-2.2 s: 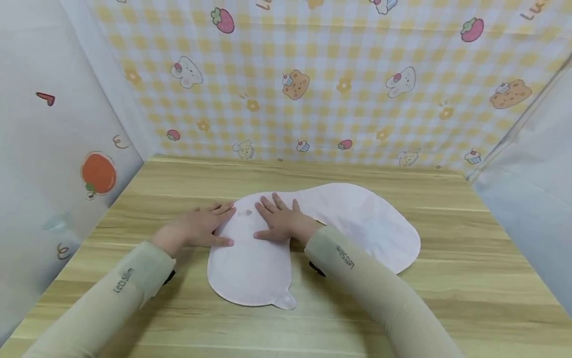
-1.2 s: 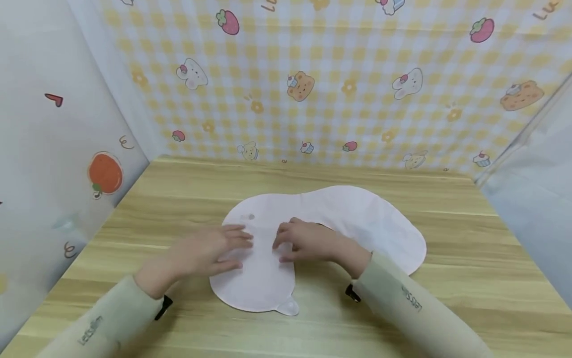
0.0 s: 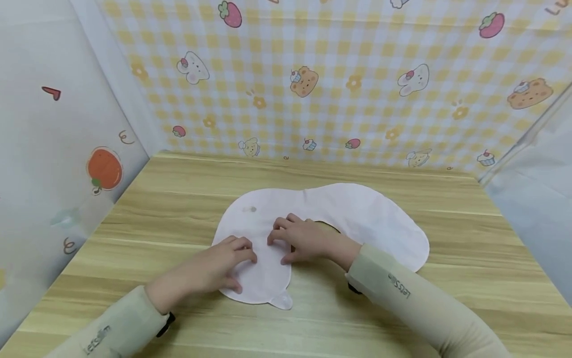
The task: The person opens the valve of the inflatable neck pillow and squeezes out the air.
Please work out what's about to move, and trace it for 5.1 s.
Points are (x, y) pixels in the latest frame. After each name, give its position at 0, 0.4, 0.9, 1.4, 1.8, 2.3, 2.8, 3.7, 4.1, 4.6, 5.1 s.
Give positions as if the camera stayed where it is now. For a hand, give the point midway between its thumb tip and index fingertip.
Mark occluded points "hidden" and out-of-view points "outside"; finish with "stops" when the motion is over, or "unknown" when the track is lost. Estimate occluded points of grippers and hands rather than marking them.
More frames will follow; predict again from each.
left hand: (244, 280) (238, 274) (237, 263) (255, 241) (253, 241) (246, 236) unknown
right hand: (272, 257) (267, 251) (261, 245) (270, 217) (256, 217) (264, 210) (290, 197) (303, 198) (328, 198) (341, 196) (345, 209)

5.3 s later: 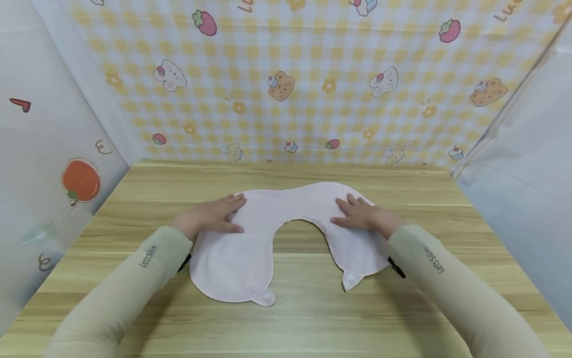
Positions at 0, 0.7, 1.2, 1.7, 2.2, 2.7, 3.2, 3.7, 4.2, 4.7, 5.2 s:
pale pink inflatable neck pillow: (292, 204) (292, 205) (291, 206) (290, 206) (291, 207) (290, 207) (289, 206) (289, 206) (289, 204) (290, 198) (292, 192)
left hand: (241, 215) (229, 216) (207, 223) (223, 251) (221, 262) (224, 265) (212, 261) (215, 264) (216, 259) (218, 248) unknown
right hand: (332, 209) (361, 220) (375, 221) (331, 235) (325, 244) (320, 259) (353, 244) (356, 244) (354, 242) (351, 235) (351, 229)

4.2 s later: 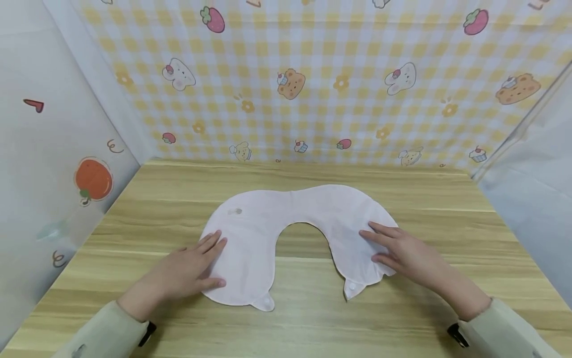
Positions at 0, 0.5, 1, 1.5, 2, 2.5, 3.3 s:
pale pink inflatable neck pillow: (298, 207) (299, 200) (301, 194) (303, 188) (307, 183) stops
right hand: (365, 248) (362, 240) (363, 234) (363, 226) (364, 218) (365, 218) (362, 225)

